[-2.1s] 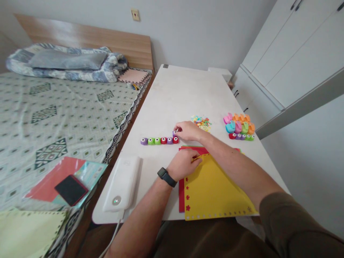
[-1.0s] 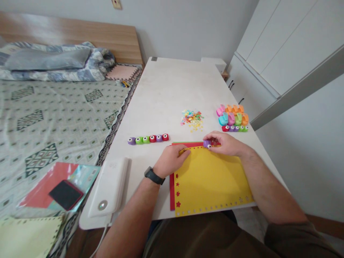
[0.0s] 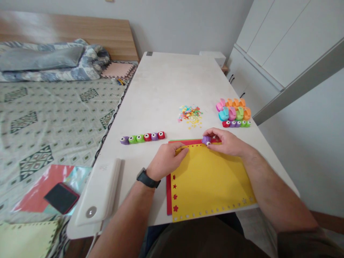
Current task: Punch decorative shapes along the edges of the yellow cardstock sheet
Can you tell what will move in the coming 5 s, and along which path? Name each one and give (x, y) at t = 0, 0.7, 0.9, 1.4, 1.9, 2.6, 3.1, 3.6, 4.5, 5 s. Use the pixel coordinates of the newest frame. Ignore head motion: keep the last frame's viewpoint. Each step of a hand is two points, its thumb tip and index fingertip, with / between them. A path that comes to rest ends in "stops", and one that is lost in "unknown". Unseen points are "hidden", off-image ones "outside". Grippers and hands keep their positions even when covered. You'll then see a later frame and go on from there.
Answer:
right hand: (209, 146)/(204, 137) (208, 146)/(203, 138) (207, 146)/(204, 138) (207, 145)/(203, 137) (207, 151)/(201, 142) (206, 150)/(202, 144) (207, 151)/(202, 145) (207, 151)/(203, 146) (205, 150)/(202, 146) (206, 139)/(204, 134)

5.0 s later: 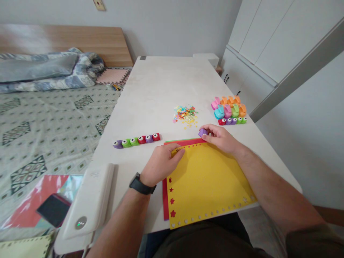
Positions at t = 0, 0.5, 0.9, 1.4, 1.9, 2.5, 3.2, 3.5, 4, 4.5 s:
small purple craft punch: (203, 133) (203, 129) (203, 127) (202, 122) (198, 121) (227, 117) (248, 120) stops
right hand: (202, 137)/(199, 133) (206, 126)/(200, 128) (205, 125)/(200, 126) (203, 121)/(199, 121) (197, 119)/(195, 121) (228, 120)/(229, 114) (248, 122)/(248, 119) (249, 123)/(250, 118) (249, 122)/(249, 117) (246, 122)/(247, 117)

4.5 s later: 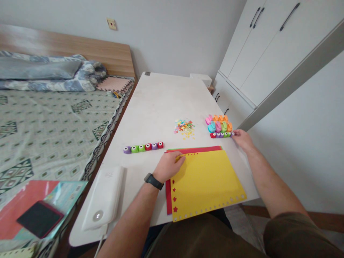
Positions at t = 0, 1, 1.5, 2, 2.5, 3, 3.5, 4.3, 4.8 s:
right hand: (232, 136)/(233, 132) (231, 137)/(231, 132) (230, 137)/(233, 131) (215, 138)/(229, 128) (213, 137)/(229, 129) (214, 138)/(230, 128) (215, 137)/(229, 129) (222, 137)/(232, 129) (225, 136)/(236, 129)

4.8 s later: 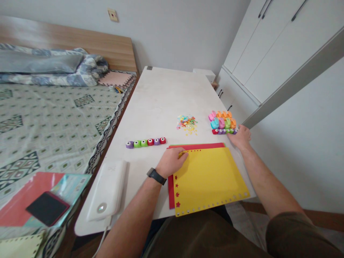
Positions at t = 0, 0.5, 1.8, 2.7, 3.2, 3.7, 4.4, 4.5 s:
small purple craft punch: (130, 145) (130, 145) (130, 145) (130, 145) (128, 145) (124, 133) (211, 135) (212, 135)
yellow cardstock sheet: (208, 178) (208, 178) (208, 178) (207, 180) (201, 187) (203, 182) (206, 175) (207, 175)
left hand: (186, 153)/(184, 159) (187, 153)/(184, 159) (186, 153)/(184, 160) (186, 154)/(186, 159) (186, 154)/(189, 147) unknown
right hand: (228, 133)/(239, 126) (232, 133)/(242, 126) (234, 133)/(237, 130) (169, 133)/(168, 125) (127, 149)/(131, 143) (124, 133)/(126, 131) (211, 139)/(209, 132) (212, 138)/(211, 132)

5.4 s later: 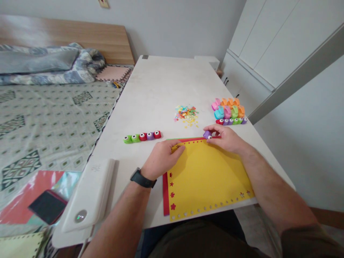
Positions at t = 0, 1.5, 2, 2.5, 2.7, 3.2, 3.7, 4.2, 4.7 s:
small purple craft punch: (207, 135) (206, 142) (206, 141) (206, 142) (206, 141) (205, 139) (211, 128) (216, 125) (225, 123)
right hand: (207, 141)/(204, 131) (206, 149)/(201, 140) (206, 148)/(201, 141) (204, 147)/(201, 142) (204, 147)/(201, 142) (205, 145)/(201, 138) (212, 125)/(209, 126) (219, 118)/(213, 126) (224, 119)/(223, 122)

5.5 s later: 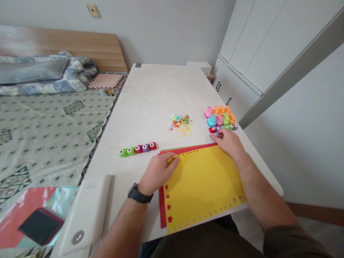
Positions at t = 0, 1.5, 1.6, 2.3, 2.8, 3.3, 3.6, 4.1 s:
left hand: (179, 158)/(179, 162) (178, 159)/(179, 163) (178, 159)/(179, 163) (179, 159)/(180, 162) (188, 171)/(190, 175) (191, 181)/(193, 185) (189, 179)/(192, 182) (189, 178)/(192, 181)
right hand: (212, 136)/(217, 135) (214, 138)/(215, 133) (213, 138)/(216, 134) (214, 136)/(217, 132) (212, 133)/(213, 132) (208, 136)/(209, 135) (218, 128)/(221, 128) (215, 130)/(217, 129)

